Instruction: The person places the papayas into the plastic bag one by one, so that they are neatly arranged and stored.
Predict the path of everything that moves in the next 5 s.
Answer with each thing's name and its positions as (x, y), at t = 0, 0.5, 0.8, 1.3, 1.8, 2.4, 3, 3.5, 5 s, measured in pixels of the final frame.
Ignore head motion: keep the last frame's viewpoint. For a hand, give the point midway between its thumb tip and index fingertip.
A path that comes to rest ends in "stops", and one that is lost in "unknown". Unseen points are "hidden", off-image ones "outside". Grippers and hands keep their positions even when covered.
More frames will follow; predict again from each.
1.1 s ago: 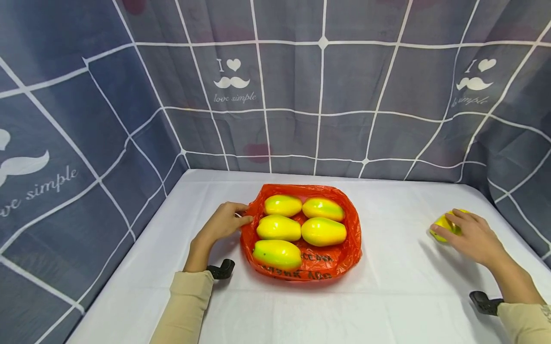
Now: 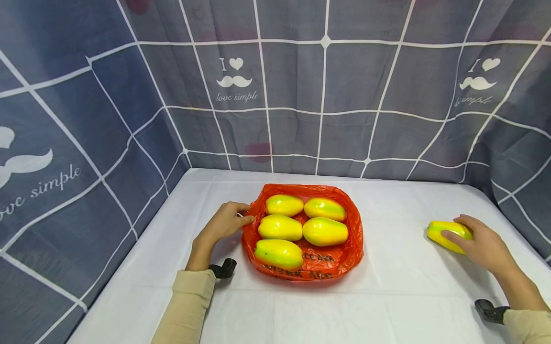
yellow-green papaya: (449, 236) (448, 236) (450, 236) (453, 237) (454, 239) (449, 240) (431, 234) (405, 232) (327, 240)
right hand: (454, 227) (452, 229) (455, 233) (456, 232) (458, 233) (452, 235) (432, 230) (403, 230) (325, 244)

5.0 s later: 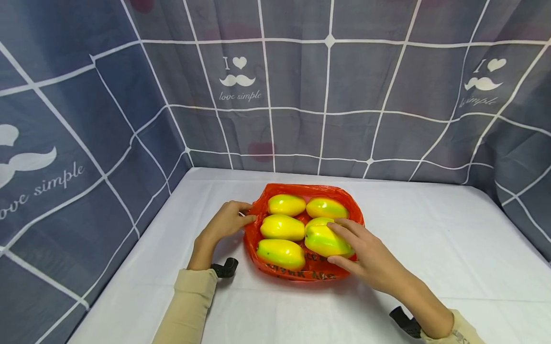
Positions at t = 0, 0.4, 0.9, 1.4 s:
yellow-green papaya: (330, 241) (328, 248) (329, 254) (328, 259)
right hand: (328, 245) (327, 250) (330, 259) (326, 263)

